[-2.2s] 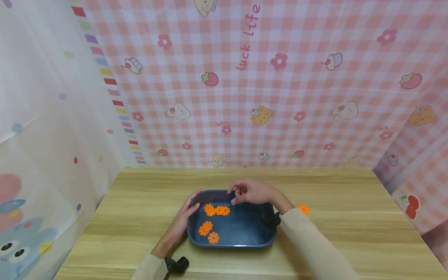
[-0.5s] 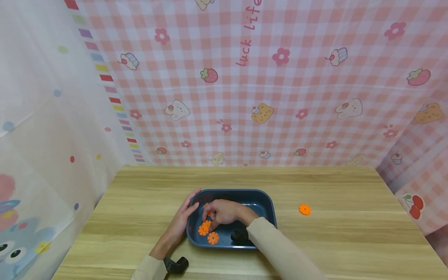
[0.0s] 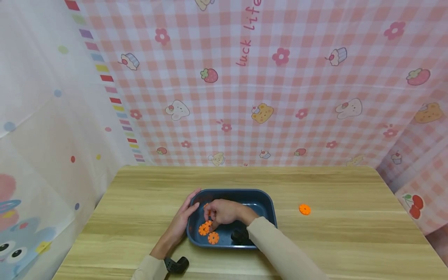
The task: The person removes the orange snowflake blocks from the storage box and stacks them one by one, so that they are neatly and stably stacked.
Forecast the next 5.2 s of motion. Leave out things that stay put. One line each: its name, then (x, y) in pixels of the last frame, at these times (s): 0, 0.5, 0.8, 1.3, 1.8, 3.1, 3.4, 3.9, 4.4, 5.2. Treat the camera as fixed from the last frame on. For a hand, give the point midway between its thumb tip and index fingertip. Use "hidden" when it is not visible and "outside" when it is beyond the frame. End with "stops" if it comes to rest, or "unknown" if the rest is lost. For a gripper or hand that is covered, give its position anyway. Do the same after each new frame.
orange snowflake block: (208, 226) (209, 226) (211, 225) (214, 215) (223, 208) (261, 196) (273, 194) (298, 199) (306, 206) (305, 208)
right hand: (208, 222) (209, 220) (210, 218) (212, 208) (222, 205) (255, 195) (268, 195) (291, 198) (299, 203) (298, 205)

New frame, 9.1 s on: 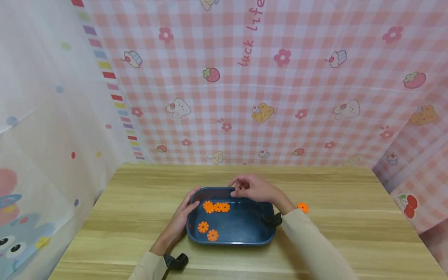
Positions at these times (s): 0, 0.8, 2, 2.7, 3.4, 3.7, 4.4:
orange snowflake block: (218, 207) (218, 207) (219, 213) (219, 217) (220, 217) (221, 213) (230, 203)
right hand: (229, 189) (217, 204) (219, 209) (220, 211) (220, 210) (220, 207) (227, 199)

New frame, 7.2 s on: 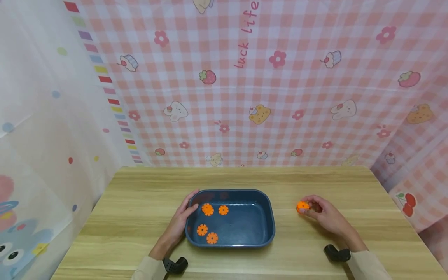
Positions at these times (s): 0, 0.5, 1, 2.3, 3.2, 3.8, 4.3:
right hand: (296, 203) (296, 203) (295, 203) (295, 204) (287, 194) (253, 188) (223, 203)

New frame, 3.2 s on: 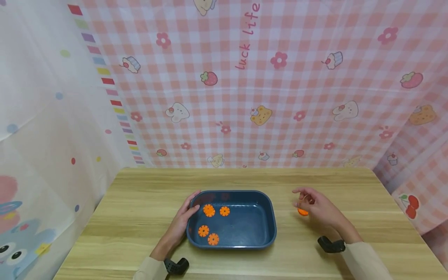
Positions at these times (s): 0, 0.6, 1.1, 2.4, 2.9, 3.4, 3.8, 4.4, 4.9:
orange snowflake block: (225, 212) (225, 212) (225, 212) (225, 214) (227, 216) (228, 218) (228, 218) (231, 217) (233, 209)
right hand: (289, 195) (254, 189) (224, 204) (225, 210) (226, 212) (226, 214) (227, 214) (228, 213) (232, 205)

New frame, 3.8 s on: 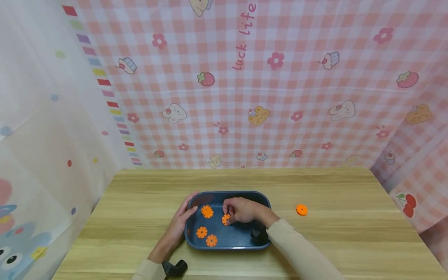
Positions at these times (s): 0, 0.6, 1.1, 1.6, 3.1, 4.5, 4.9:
orange snowflake block: (227, 219) (229, 218) (232, 210) (237, 208) (281, 198) (302, 207) (301, 207)
right hand: (226, 215) (226, 214) (230, 206) (235, 206) (275, 196) (296, 205) (295, 205)

